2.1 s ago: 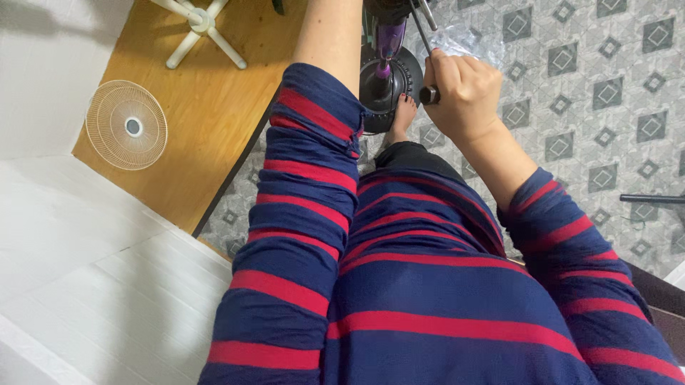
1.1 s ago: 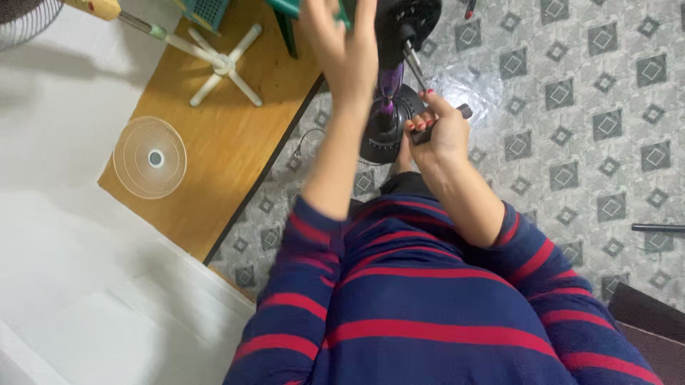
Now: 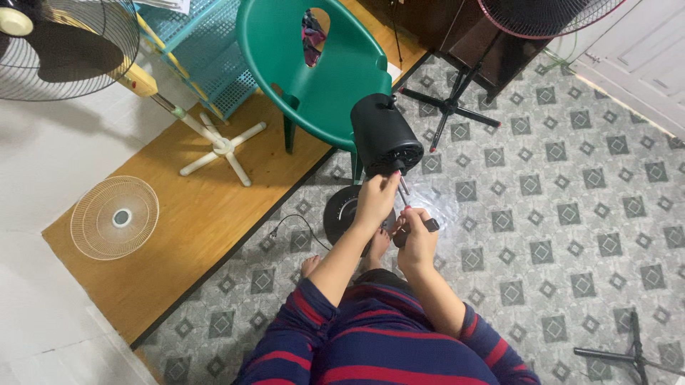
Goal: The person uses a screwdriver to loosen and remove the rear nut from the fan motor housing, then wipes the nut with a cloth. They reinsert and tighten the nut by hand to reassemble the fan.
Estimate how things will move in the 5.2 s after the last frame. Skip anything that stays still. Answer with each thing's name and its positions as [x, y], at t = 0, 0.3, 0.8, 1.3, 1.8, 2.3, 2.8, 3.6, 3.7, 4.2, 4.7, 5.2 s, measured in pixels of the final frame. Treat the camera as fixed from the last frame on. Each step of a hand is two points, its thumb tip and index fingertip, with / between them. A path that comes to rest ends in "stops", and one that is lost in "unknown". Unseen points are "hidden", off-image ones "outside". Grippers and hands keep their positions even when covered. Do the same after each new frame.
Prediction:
T-handle screwdriver with black grip: [409, 212] [408, 208] [403, 212] [401, 206] [399, 206] [399, 209] [405, 214] [413, 195] [410, 191] [408, 193] [419, 190] [423, 195]
left hand: [397, 178]/[393, 191] [401, 194]/[410, 197] [398, 192]/[407, 197] [378, 176]/[387, 180] [388, 157]/[390, 170] [389, 158]/[396, 169] [383, 174]/[390, 179] [406, 178]/[415, 179] [401, 176]/[411, 179] [368, 153]/[409, 154] [371, 153]/[401, 152] [375, 146]/[407, 146]
right hand: [410, 211]/[408, 216] [414, 207]/[408, 209] [402, 234]/[397, 210] [405, 216]/[402, 197] [401, 215]/[401, 199] [400, 209]/[397, 206] [409, 204]/[405, 213] [409, 221]/[418, 194] [412, 209]/[413, 192] [407, 201]/[412, 200] [419, 190]/[419, 195] [426, 193]/[422, 198]

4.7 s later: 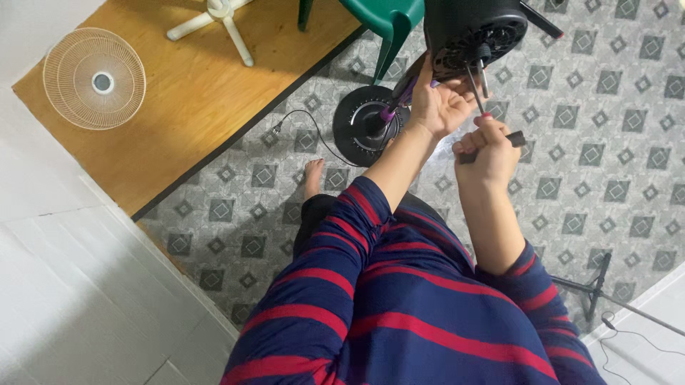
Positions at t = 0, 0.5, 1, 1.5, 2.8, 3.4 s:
T-handle screwdriver with black grip: [484, 118] [488, 125] [477, 116] [477, 115] [473, 111] [471, 106]
left hand: [426, 54]/[467, 60] [435, 46]/[476, 54] [430, 47]/[473, 49] [431, 46]/[478, 57] [431, 47]/[480, 63] [427, 48]/[475, 59]
right hand: [484, 117]/[482, 123] [493, 123]/[485, 128] [472, 116]/[477, 117] [475, 114]/[478, 116] [473, 112]/[477, 110] [467, 106]/[467, 110]

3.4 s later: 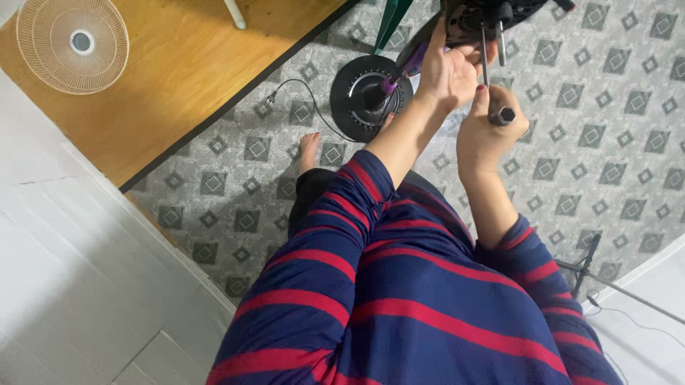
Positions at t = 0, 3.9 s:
T-handle screwdriver with black grip: [487, 86] [490, 148]
right hand: [483, 85]/[483, 89] [500, 146]/[492, 150]

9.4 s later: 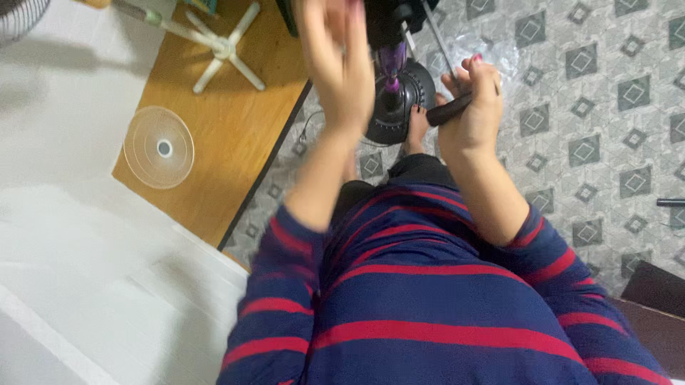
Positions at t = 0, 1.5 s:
left hand: [347, 15]/[341, 9] outside
right hand: [482, 62]/[470, 65] [458, 93]/[468, 76]

